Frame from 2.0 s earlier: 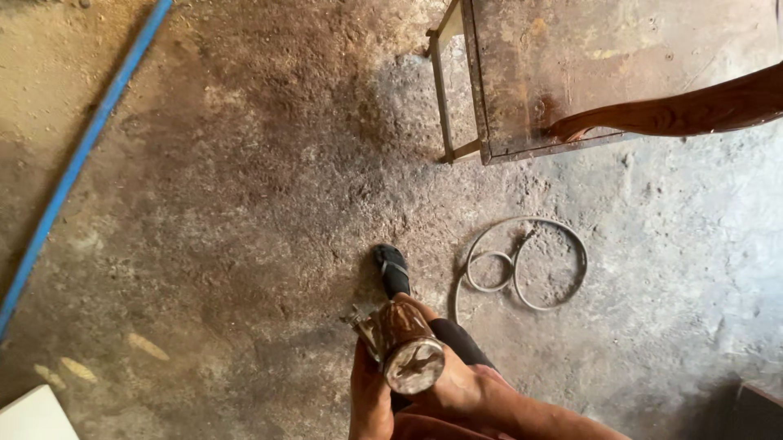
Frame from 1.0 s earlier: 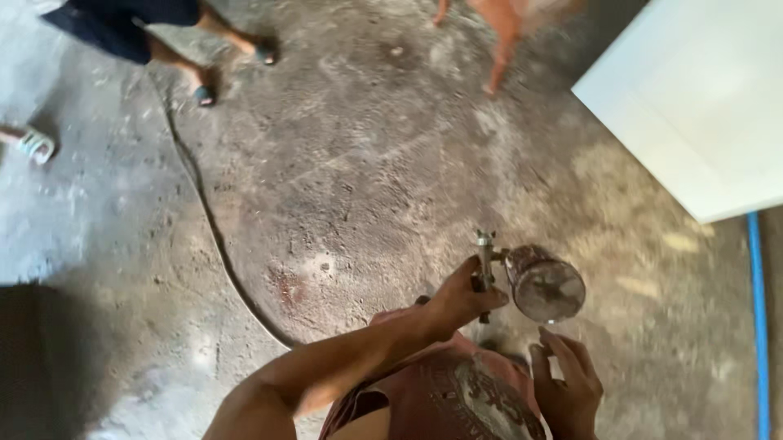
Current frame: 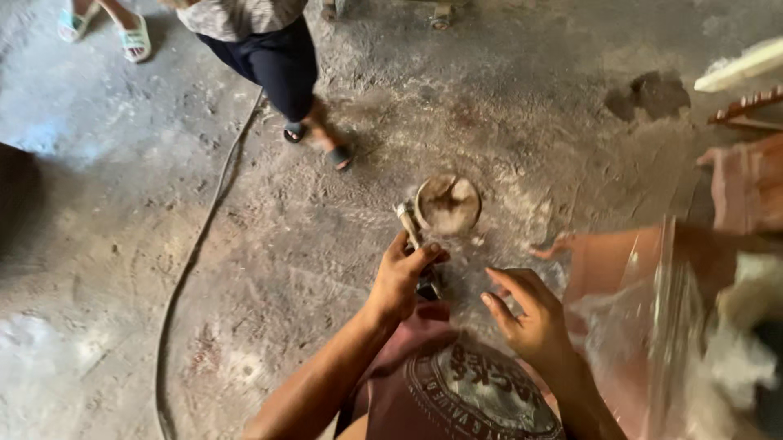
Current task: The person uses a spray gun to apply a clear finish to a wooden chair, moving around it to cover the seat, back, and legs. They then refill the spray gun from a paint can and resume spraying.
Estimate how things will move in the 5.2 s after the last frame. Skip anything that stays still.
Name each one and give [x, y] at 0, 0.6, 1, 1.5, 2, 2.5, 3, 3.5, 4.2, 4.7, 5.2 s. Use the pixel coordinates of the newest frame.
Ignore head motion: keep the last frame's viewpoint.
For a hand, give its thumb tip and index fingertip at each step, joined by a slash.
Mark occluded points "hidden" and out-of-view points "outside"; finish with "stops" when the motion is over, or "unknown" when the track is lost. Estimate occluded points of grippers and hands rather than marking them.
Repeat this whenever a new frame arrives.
metal spray gun with paint cup: [425, 224] [439, 17] outside outside outside outside outside outside outside outside outside
round spray cup lid: [448, 204] outside outside outside outside outside outside outside outside outside outside
left hand: [434, 246]/[433, 230] [455, 23]/[449, 30] outside outside outside outside outside outside outside outside outside
right hand: [487, 296]/[492, 267] [514, 22]/outside outside outside outside outside outside outside outside outside outside

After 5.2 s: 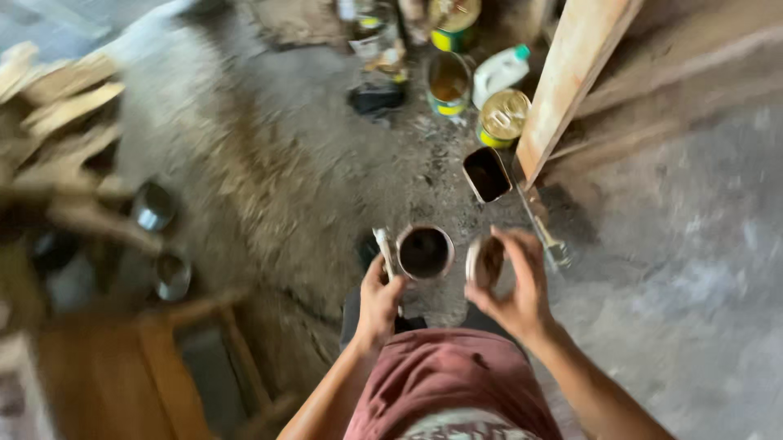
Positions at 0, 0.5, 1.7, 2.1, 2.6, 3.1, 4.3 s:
metal spray gun with paint cup: [401, 254] [380, 219] [341, 134] [355, 139] [404, 119] [469, 142] [467, 149]
round spray cup lid: [485, 263] [424, 277] [445, 198] stops
wooden stirring stick: hidden hidden hidden [466, 9] [494, 90] [527, 213] [516, 216]
left hand: [407, 277]/[403, 253] [380, 225]/[384, 217] [340, 150]/[344, 149] [354, 152]/[357, 144] [397, 135]/[402, 129] [458, 156]/[460, 156] [456, 161]/[458, 159]
right hand: [469, 285]/[496, 234] [403, 257]/[441, 247] [410, 35]/[416, 7] [437, 34]/[447, 19] [495, 103]/[496, 91] [534, 227]/[538, 229] [507, 203]/[511, 202]

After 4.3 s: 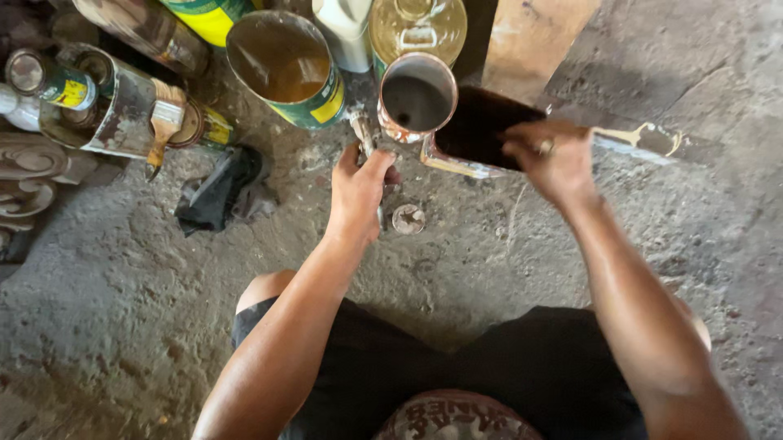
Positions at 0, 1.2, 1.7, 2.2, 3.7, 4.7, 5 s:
metal spray gun with paint cup: [384, 122] [452, 137] [490, 142] [492, 145] [493, 151] [498, 152] [479, 142]
open rectangular Davies can: [480, 134] [695, 126] [714, 107] [714, 143] [695, 139] [703, 141] [689, 142]
wooden stirring stick: [538, 145] outside outside [717, 108] [687, 100] [700, 109] [766, 138]
left hand: [386, 153]/[385, 149] [449, 164]/[444, 156] [478, 170]/[465, 159] [481, 172]/[472, 168] [481, 175]/[472, 176] [489, 175]/[477, 179] [471, 164]/[461, 167]
right hand: [507, 142]/[510, 135] outside outside outside/[775, 108] [762, 142]/[754, 90] [778, 152]/[776, 107] [746, 171]/[755, 150]

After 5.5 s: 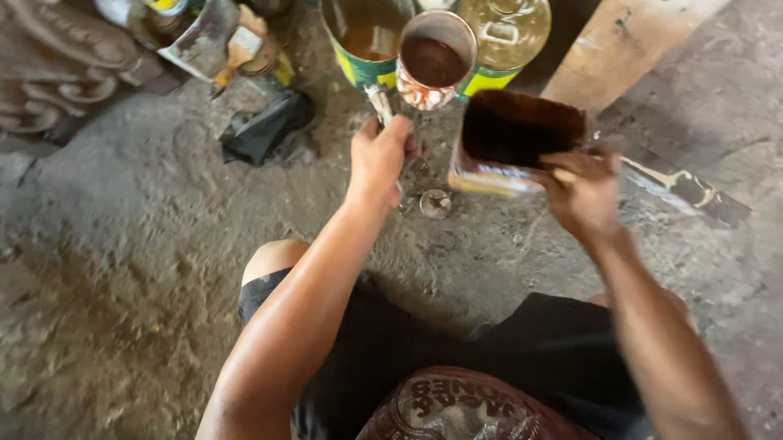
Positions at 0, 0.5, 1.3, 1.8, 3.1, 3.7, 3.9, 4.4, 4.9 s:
metal spray gun with paint cup: [406, 89] [380, 98] [420, 124] [634, 195] hidden hidden hidden hidden hidden
round spray cup lid: [434, 203] [434, 203] [450, 202] outside hidden hidden hidden hidden hidden
open rectangular Davies can: [516, 144] [482, 113] [519, 114] [519, 114] hidden hidden hidden hidden hidden
wooden stirring stick: [557, 175] [522, 112] [534, 77] hidden hidden hidden hidden hidden hidden
left hand: [403, 123]/[405, 126] [382, 127]/[386, 130] [420, 161]/[424, 158] [617, 228]/[623, 221] unknown
right hand: [541, 174]/[546, 164] [515, 108]/[525, 111] [440, 216]/[440, 173] outside unknown

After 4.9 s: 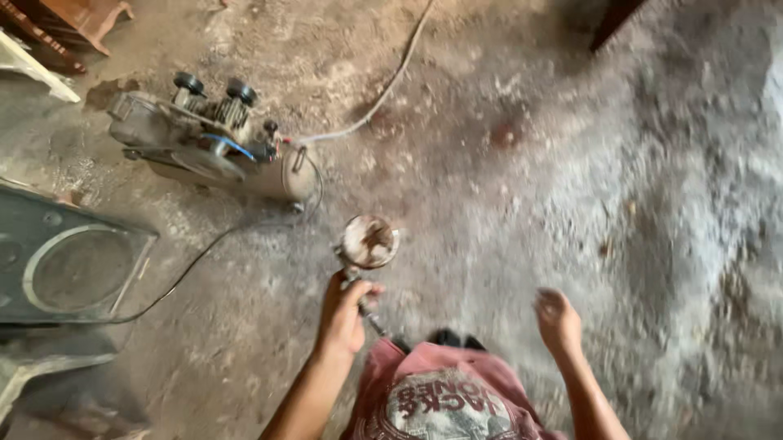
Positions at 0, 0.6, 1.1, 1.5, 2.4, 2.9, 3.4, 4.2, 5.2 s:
metal spray gun with paint cup: [352, 266] [357, 40] outside outside outside outside outside outside outside
round spray cup lid: [369, 241] [369, 23] outside outside outside outside outside outside outside
gray air hose: [385, 92] [385, 92] [385, 92] [385, 92] [385, 92] outside outside outside outside
left hand: [365, 280]/[363, 268] [366, 52]/[365, 49] outside outside outside outside outside outside outside
right hand: [535, 297]/[542, 285] [479, 82]/[486, 72] outside outside outside outside outside outside outside

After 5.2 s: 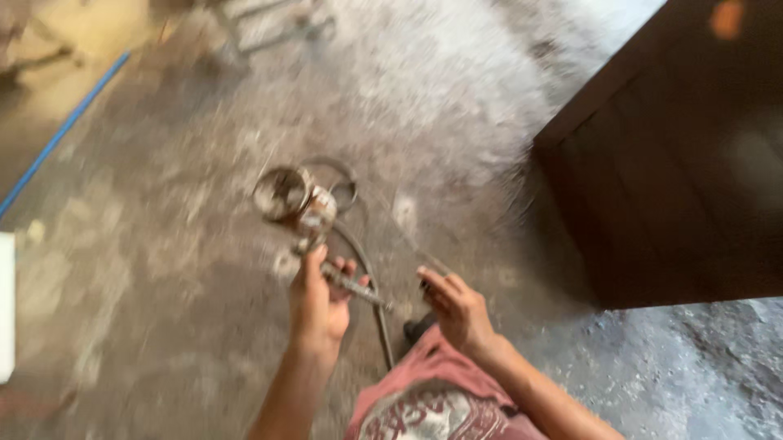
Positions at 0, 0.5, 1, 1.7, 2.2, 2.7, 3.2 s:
metal spray gun with paint cup: [311, 235] [291, 264] [325, 272] [349, 288] [359, 308] outside [362, 349]
round spray cup lid: [281, 193] [223, 217] [266, 238] [296, 270] [334, 254] outside [380, 269]
gray air hose: [349, 208] [332, 219] [327, 214] [330, 215] [372, 235] [382, 396] [339, 266]
left hand: [317, 249]/[324, 253] [302, 265]/[311, 264] [340, 276]/[348, 277] [361, 292]/[368, 284] [386, 376]/[377, 359] outside [438, 379]/[436, 359]
right hand: [427, 296]/[421, 268] [417, 306]/[408, 274] [433, 302]/[433, 277] [427, 305]/[411, 256] [404, 348]/[372, 321] outside [418, 393]/[393, 377]

